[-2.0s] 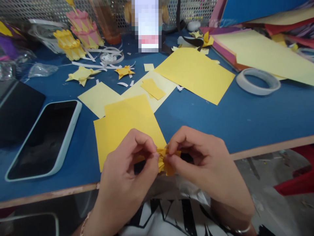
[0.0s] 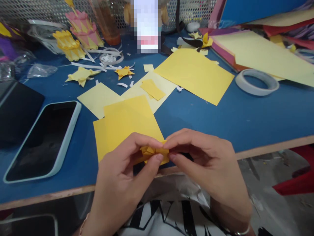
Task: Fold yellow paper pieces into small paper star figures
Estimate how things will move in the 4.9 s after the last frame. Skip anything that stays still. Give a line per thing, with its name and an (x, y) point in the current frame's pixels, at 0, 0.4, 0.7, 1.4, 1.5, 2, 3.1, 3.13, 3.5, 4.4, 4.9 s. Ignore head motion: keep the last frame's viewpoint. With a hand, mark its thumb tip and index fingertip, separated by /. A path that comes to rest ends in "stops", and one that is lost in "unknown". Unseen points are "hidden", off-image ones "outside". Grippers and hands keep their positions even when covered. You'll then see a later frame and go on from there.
small folded yellow paper: (156, 154) (156, 156) (155, 157) (157, 157) (157, 157) (157, 157) (153, 153) (153, 153) (154, 152) (173, 166) (171, 166)
left hand: (156, 150)/(164, 148) (158, 153)/(162, 151) (159, 155)/(163, 154) (158, 153)/(163, 153) (157, 154)/(162, 154) (157, 151)/(164, 152) (149, 149)/(157, 148) (149, 148)/(156, 147) (152, 148)/(160, 144) (159, 160)/(174, 161) (158, 155)/(170, 161)
right hand: (172, 151)/(162, 152) (169, 154)/(162, 154) (168, 152)/(163, 159) (167, 151)/(166, 156) (167, 150)/(166, 155) (166, 150)/(166, 155) (178, 143)/(173, 141) (177, 142)/(171, 140) (164, 147)/(162, 153) (172, 152)/(177, 152) (172, 154)/(171, 162)

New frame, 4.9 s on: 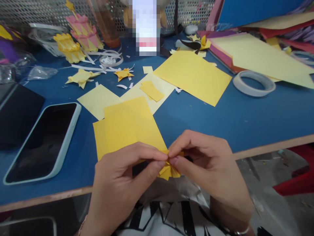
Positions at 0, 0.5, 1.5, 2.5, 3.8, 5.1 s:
small folded yellow paper: (170, 167) (169, 162) (167, 159) (166, 159) (161, 152) (156, 156)
left hand: (158, 156)/(169, 161) (157, 155)/(165, 158) (156, 153)/(163, 152) (153, 151)/(160, 151) (148, 147)/(155, 144) (151, 150)/(159, 151)
right hand: (170, 154)/(170, 162) (164, 160)/(166, 160) (164, 152)/(164, 158) (164, 154)/(163, 160) (165, 157)/(166, 139) (169, 154)/(163, 156)

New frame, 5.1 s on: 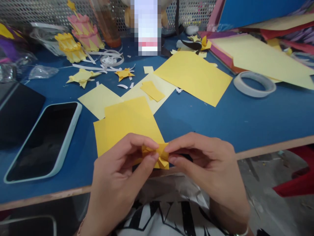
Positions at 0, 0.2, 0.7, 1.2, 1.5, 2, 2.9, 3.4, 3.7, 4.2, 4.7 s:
small folded yellow paper: (156, 155) (156, 158) (156, 160) (156, 157) (157, 156) (157, 155) (156, 155) (155, 156) (156, 155) (164, 156) (172, 166)
left hand: (151, 150)/(159, 150) (153, 150)/(159, 148) (156, 150)/(164, 149) (156, 150)/(164, 145) (158, 151)/(165, 148) (160, 152)/(164, 149) (155, 152)/(159, 145) (155, 151)/(159, 143) (154, 152)/(161, 144) (158, 154)/(167, 147) (162, 160)/(173, 163)
right hand: (169, 154)/(163, 156) (167, 155)/(162, 156) (166, 158)/(161, 159) (165, 149)/(165, 155) (167, 149)/(168, 156) (166, 147)/(166, 153) (166, 153)/(176, 151) (171, 149)/(182, 152) (167, 154)/(175, 151) (172, 148)/(177, 148) (170, 151)/(183, 148)

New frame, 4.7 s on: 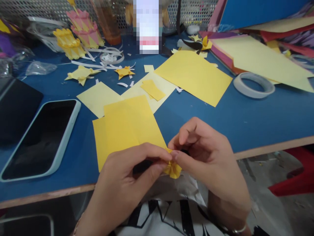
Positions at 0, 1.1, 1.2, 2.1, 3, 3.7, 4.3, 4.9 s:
small folded yellow paper: (172, 165) (169, 162) (169, 161) (169, 161) (168, 158) (166, 154) (164, 153) (161, 153)
left hand: (162, 160)/(174, 162) (159, 152)/(166, 156) (157, 151)/(164, 155) (155, 150)/(161, 154) (155, 149)/(161, 153) (154, 150)/(157, 152) (153, 147)/(154, 152) (153, 149)/(152, 146)
right hand: (170, 151)/(183, 148) (169, 158)/(172, 159) (167, 159)/(168, 160) (167, 152)/(164, 158) (166, 149)/(164, 153) (166, 148)/(165, 153) (165, 149)/(163, 152) (167, 151)/(167, 154)

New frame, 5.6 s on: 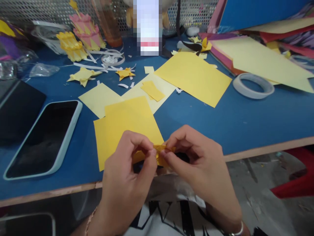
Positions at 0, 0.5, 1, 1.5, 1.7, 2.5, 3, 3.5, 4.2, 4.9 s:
small folded yellow paper: (162, 155) (161, 157) (161, 160) (162, 146) (164, 144) (166, 154) (163, 159) (164, 163) (161, 150) (156, 93)
left hand: (149, 148)/(152, 152) (154, 150)/(160, 146) (153, 153)/(156, 155) (149, 150)/(159, 149) (144, 153)/(158, 156) (151, 155)/(155, 148) (150, 158)/(161, 149) (151, 158)/(163, 161) (164, 155)/(172, 142) (146, 112)/(146, 67)
right hand: (164, 151)/(168, 154) (169, 147)/(171, 148) (164, 152)/(170, 152) (177, 154)/(167, 163) (175, 156)/(167, 160) (173, 156)/(170, 151) (169, 155)/(163, 155) (172, 157)/(168, 162) (172, 143)/(169, 151) (157, 85)/(158, 79)

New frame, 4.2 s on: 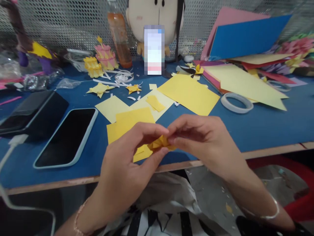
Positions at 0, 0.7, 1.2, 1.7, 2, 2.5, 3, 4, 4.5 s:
small folded yellow paper: (161, 142) (158, 105) (158, 107) (153, 107) (153, 111) (149, 116) (151, 115) (156, 118) (156, 120)
black power bank: (37, 115) (37, 115) (37, 115) (37, 115) (37, 115) (37, 115) (37, 115) (37, 115) (31, 114)
left hand: (163, 147)/(169, 135) (151, 118)/(153, 88) (84, 140)/(107, 132) (163, 108)/(154, 102) (161, 115)/(156, 116) (153, 116)/(150, 121) (153, 114)/(152, 120) (131, 100)/(136, 96) unknown
right hand: (169, 139)/(167, 140) (159, 100)/(161, 96) (154, 94)/(154, 99) (155, 101)/(155, 97) (157, 108)/(157, 104) (154, 114)/(154, 112) (157, 112)/(152, 112) (160, 110)/(158, 113) (160, 113)/(158, 116)

